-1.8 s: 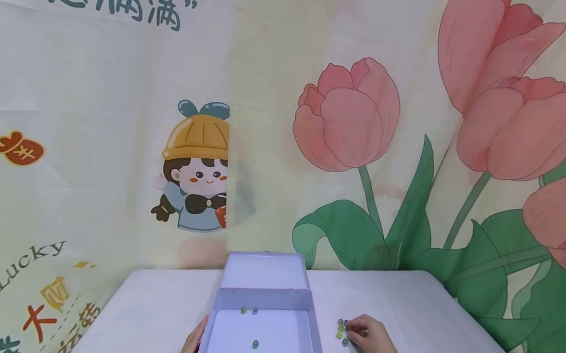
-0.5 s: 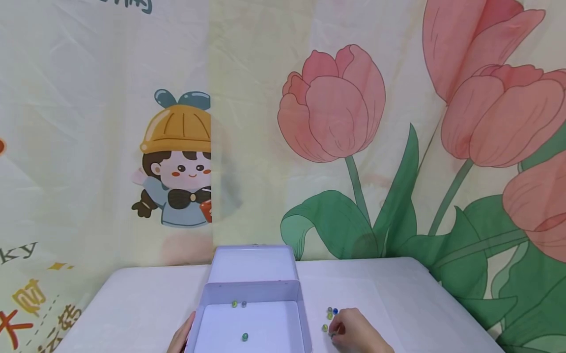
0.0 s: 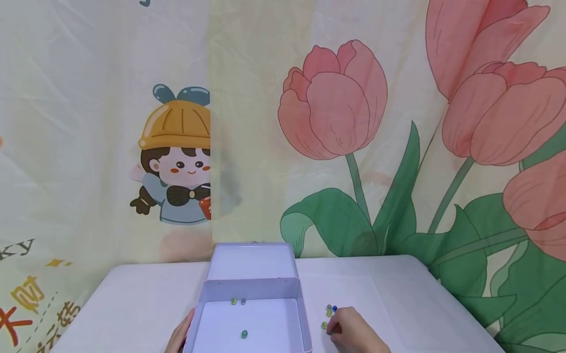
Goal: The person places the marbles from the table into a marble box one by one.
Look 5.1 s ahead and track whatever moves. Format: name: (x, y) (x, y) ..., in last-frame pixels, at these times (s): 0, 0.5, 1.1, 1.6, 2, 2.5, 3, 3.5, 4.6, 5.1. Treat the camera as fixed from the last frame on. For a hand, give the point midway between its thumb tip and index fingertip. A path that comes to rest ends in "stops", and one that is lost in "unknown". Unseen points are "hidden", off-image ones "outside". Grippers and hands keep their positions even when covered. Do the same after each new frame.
dark teal glass marble: (330, 332) (329, 333) (328, 328) (327, 328) (321, 324) (311, 305) (290, 292) (280, 291) (265, 300) (264, 297)
right hand: (314, 331) (313, 332) (314, 329) (311, 326) (305, 323) (296, 305) (276, 294) (265, 293) (251, 301) (250, 298)

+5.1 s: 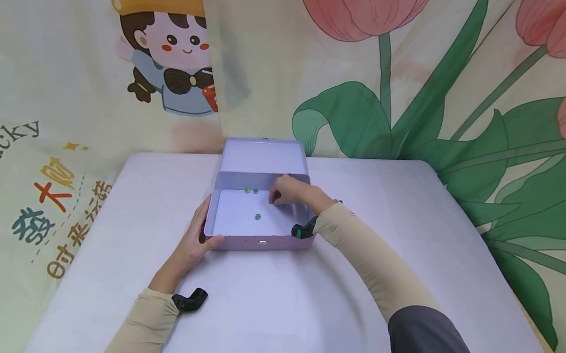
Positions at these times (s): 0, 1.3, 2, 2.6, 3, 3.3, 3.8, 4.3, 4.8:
dark teal glass marble: (272, 202) (261, 196) stops
right hand: (260, 202) (282, 186) (331, 210) (330, 221) stops

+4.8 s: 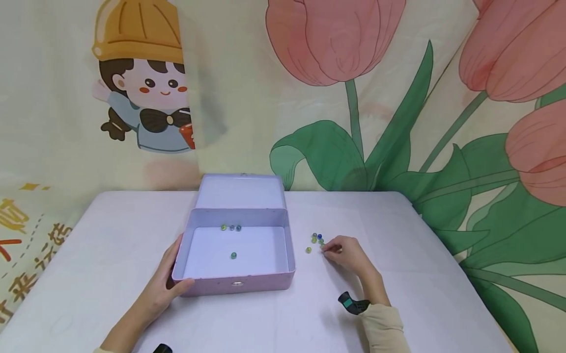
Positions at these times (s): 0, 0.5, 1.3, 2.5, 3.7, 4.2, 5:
blue glass marble: (324, 252) (323, 247) (314, 240) (293, 243) (270, 237) (266, 236) (255, 243)
right hand: (308, 250) (307, 247) (298, 241) (277, 240) (255, 233) (251, 232) (242, 239)

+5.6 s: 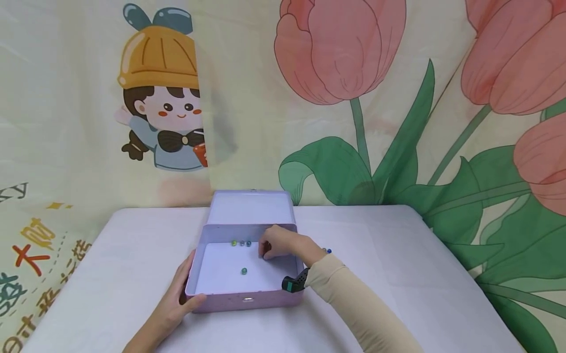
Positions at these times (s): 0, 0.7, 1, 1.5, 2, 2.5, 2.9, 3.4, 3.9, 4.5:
blue glass marble: (263, 257) (240, 246) stops
pale green glass marble: hidden hidden (333, 261) (333, 261) (330, 263) (327, 267) (327, 266) (327, 259) (298, 244) (276, 239)
right hand: (249, 255) (274, 240) (309, 245) (317, 257) (314, 264) (313, 266) (312, 266) (309, 259) (283, 244) (261, 240)

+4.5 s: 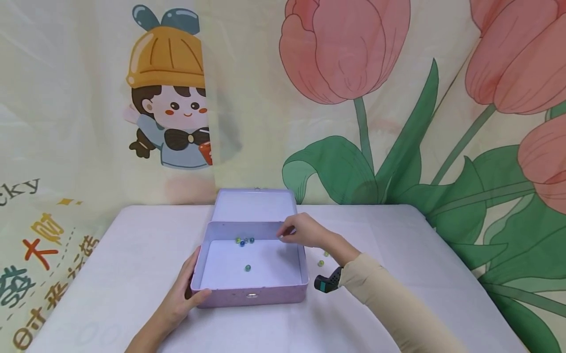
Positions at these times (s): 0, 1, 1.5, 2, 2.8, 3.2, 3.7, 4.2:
pale green glass marble: (280, 236) (266, 243) (265, 249) (265, 250) (249, 244) stops
right hand: (266, 237) (254, 244) (253, 247) (252, 248) (311, 232) (325, 249) (319, 252) (318, 254)

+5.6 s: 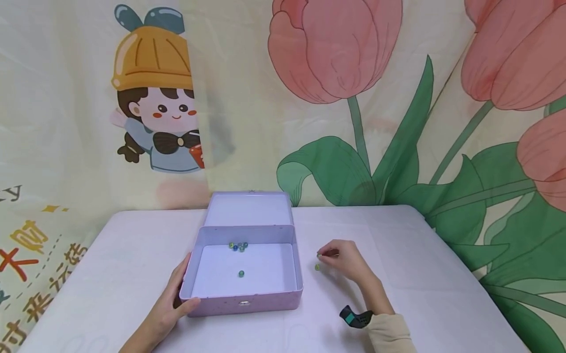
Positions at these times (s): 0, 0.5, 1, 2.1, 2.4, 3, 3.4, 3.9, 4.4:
green glass marble: (318, 256) (311, 251) (298, 246) (259, 251) (258, 256) (252, 246) stops
right hand: (304, 255) (295, 251) (281, 246) (247, 250) (246, 254) (245, 244) (301, 227) (313, 247) (313, 251)

